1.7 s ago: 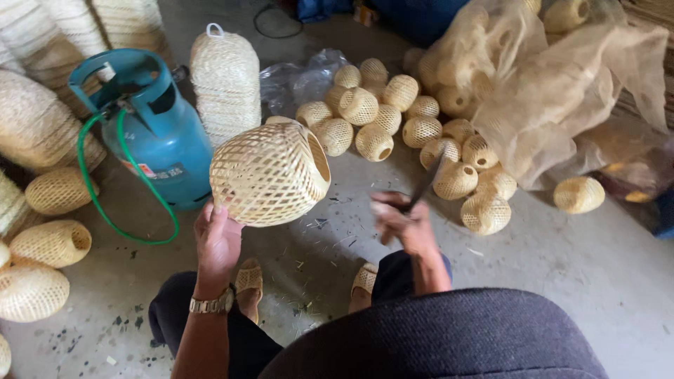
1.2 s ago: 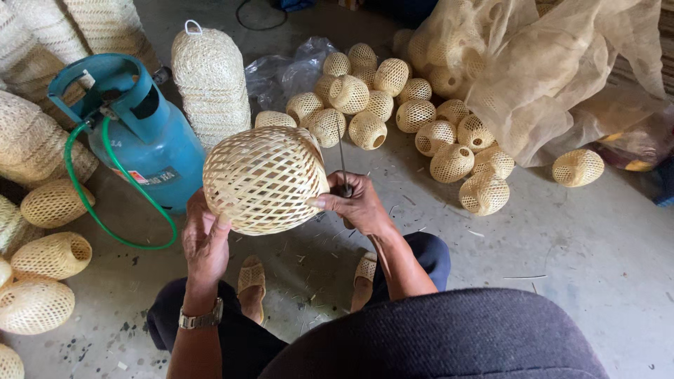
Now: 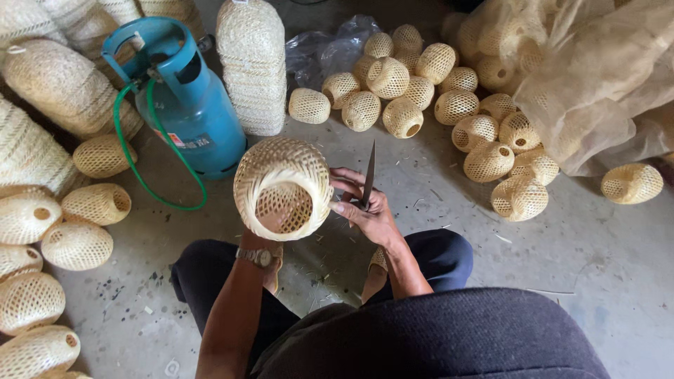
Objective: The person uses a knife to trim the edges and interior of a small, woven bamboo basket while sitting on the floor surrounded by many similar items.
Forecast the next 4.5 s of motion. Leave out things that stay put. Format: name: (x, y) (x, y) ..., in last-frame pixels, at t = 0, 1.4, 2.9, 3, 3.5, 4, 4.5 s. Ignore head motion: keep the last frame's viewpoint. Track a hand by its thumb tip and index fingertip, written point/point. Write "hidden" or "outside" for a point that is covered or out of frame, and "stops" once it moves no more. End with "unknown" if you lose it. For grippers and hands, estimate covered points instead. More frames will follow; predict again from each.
large woven bamboo basket: (282, 189) (282, 179) (311, 175) (310, 171) (304, 171) (312, 175) (272, 144)
knife with wooden handle: (366, 196) (362, 184) (366, 183) (367, 186) (370, 181) (387, 153) (395, 218)
left hand: (265, 174)/(289, 163) (223, 187)/(228, 155) (292, 219)/(255, 158) (273, 187)/(252, 147) (268, 188)/(240, 145) (280, 218)/(263, 182) (270, 191)/(241, 173)
right hand: (333, 205)/(330, 180) (342, 186)/(341, 192) (358, 182)/(346, 176) (358, 177)/(344, 179) (363, 174)/(348, 178) (379, 149)/(368, 156) (377, 192)/(379, 167)

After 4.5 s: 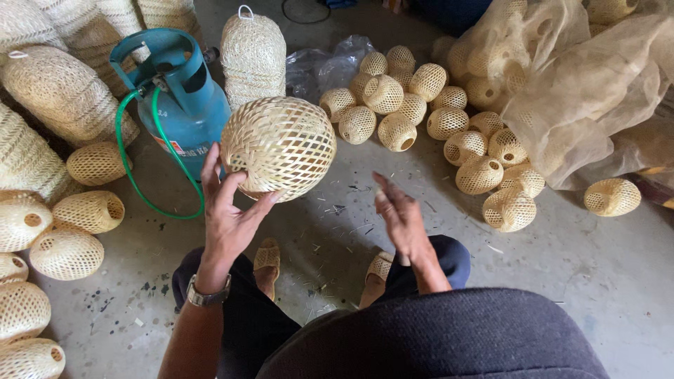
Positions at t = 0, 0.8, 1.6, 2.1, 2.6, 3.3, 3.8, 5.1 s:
large woven bamboo basket: (278, 148) (282, 141) (285, 151) (271, 142) (267, 141) (267, 145) (293, 163) (285, 143)
knife with wooden handle: (394, 219) (376, 207) (382, 205) (388, 209) (384, 204) (383, 204) (375, 200) (382, 211)
left hand: (276, 194)/(249, 176) (294, 197)/(267, 174) (292, 201)/(269, 180) (288, 195)/(261, 174) (287, 197)/(263, 178) (284, 198)/(257, 178) (285, 206)/(259, 184) (282, 200)/(259, 179)
right hand: (377, 195)/(378, 171) (333, 204)/(341, 155) (337, 201)/(322, 169) (339, 198)/(329, 164) (330, 198)/(342, 147) (328, 201)/(322, 161) (334, 203)/(317, 179) (333, 203)/(343, 149)

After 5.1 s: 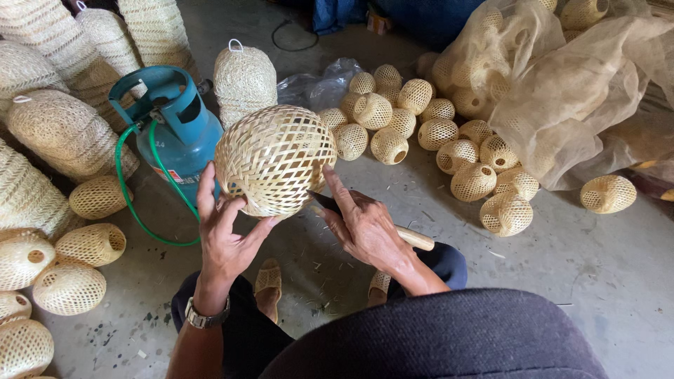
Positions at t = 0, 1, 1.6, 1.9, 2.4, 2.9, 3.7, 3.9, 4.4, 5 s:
large woven bamboo basket: (275, 161) (276, 162) (282, 169) (279, 167) (277, 166) (285, 179) (301, 181) (299, 173) (295, 178) (294, 181)
knife with wooden handle: (371, 220) (372, 221) (371, 218) (372, 219) (372, 217) (380, 204) (372, 205) (370, 200) (370, 205) (373, 215)
left hand: (276, 216)/(252, 197) (278, 216)/(253, 198) (274, 219)/(252, 201) (277, 220)/(252, 202) (277, 220)/(251, 203) (270, 225)/(253, 206) (259, 234)/(259, 197) (268, 217)/(261, 186) (253, 211)/(258, 184) (237, 219)/(248, 177)
right hand: (324, 216)/(330, 163) (327, 216)/(311, 184) (330, 215)/(327, 177) (323, 218)/(326, 168) (322, 218)/(314, 175) (356, 182)/(343, 161) (343, 200)/(339, 181) (339, 203)/(338, 187) (336, 210)/(335, 187) (344, 203)/(341, 196)

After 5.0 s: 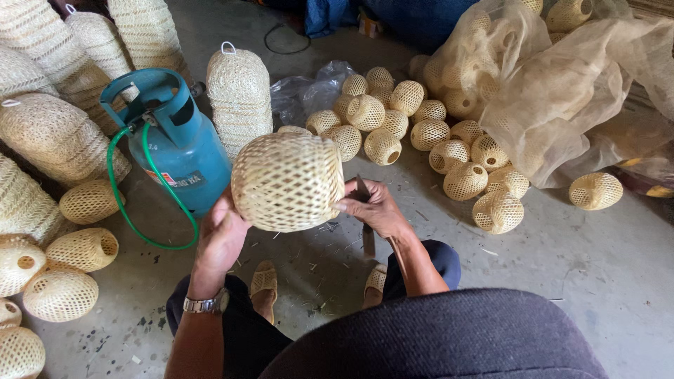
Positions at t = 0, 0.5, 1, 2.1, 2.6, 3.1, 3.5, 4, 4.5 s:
large woven bamboo basket: (288, 182) (289, 187) (297, 195) (293, 187) (296, 181) (281, 177) stops
knife with wooden handle: (366, 215) (363, 217) (372, 222) (371, 217) (368, 209) (381, 216) (378, 216) (384, 219) (385, 217)
left hand: (231, 220)/(242, 178) (234, 204)/(247, 178) (239, 214)/(253, 185) (236, 209)/(250, 184) (260, 209)/(253, 180) (237, 200)/(241, 178) stops
right hand: (338, 204)/(335, 197) (326, 219)/(326, 205) (347, 193)/(340, 187) (349, 197)/(348, 198) (352, 172)/(352, 179) (350, 193)/(348, 169) (335, 208)/(345, 165) (335, 205)/(330, 170) (337, 208)/(325, 177)

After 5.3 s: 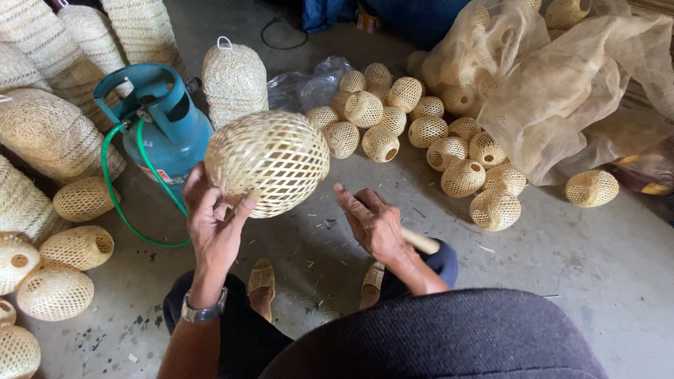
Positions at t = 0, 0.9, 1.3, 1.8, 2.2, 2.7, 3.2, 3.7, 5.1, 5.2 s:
large woven bamboo basket: (268, 164) (278, 166) (284, 172) (291, 184) (295, 172) (287, 170) (277, 164) stops
knife with wooden handle: (386, 224) (385, 219) (383, 216) (394, 216) (375, 224) (412, 212) (372, 227) stops
left hand: (253, 197)/(239, 182) (255, 206)/(241, 181) (248, 206)/(239, 180) (256, 197)/(253, 180) (277, 205)/(266, 189) (264, 208)/(252, 186) (272, 209)/(255, 200) (283, 212)/(258, 210) (257, 195)/(249, 179) (258, 197)/(245, 179)
right hand: (347, 209)/(339, 185) (340, 205)/(358, 163) (338, 206)/(335, 176) (356, 215)/(339, 191) (351, 199)/(348, 181) (427, 174)/(434, 157) (335, 211)/(347, 169) (328, 209)/(328, 173) (322, 213)/(331, 168) (321, 213)/(328, 167)

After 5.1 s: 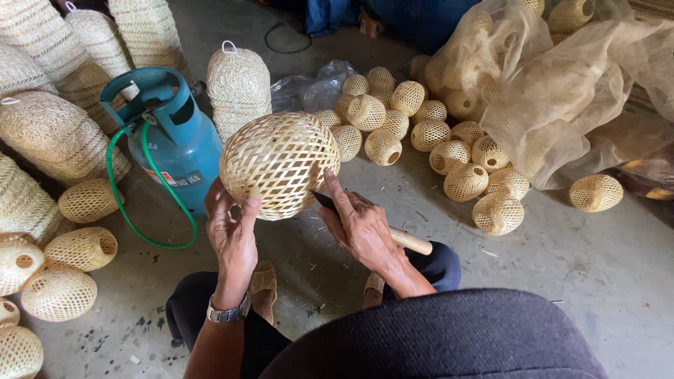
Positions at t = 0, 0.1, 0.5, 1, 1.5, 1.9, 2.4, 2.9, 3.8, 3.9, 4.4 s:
large woven bamboo basket: (279, 165) (278, 166) (281, 171) (286, 174) (283, 171) (296, 174) (302, 183) (305, 184) (295, 165) (291, 164) (289, 163)
knife with wooden handle: (371, 223) (370, 223) (373, 226) (371, 227) (414, 235) (357, 218) (367, 214) (364, 219) (381, 223) (376, 226) (370, 221)
left hand: (256, 196)/(249, 181) (258, 198)/(245, 180) (259, 197)/(245, 179) (264, 195)/(254, 178) (246, 191)/(244, 173) (277, 192)/(260, 175) (284, 195)/(267, 190) (286, 199)/(272, 194) (277, 203)/(266, 186) (278, 205)/(260, 185) (282, 208)/(263, 192)
right hand: (321, 214)/(331, 170) (320, 214)/(328, 168) (324, 215)/(309, 184) (343, 204)/(335, 180) (379, 194)/(395, 171) (328, 211)/(329, 199) (334, 224)/(333, 195) (331, 230)/(336, 199) (374, 194)/(375, 163) (354, 205)/(358, 172) (332, 208)/(343, 166)

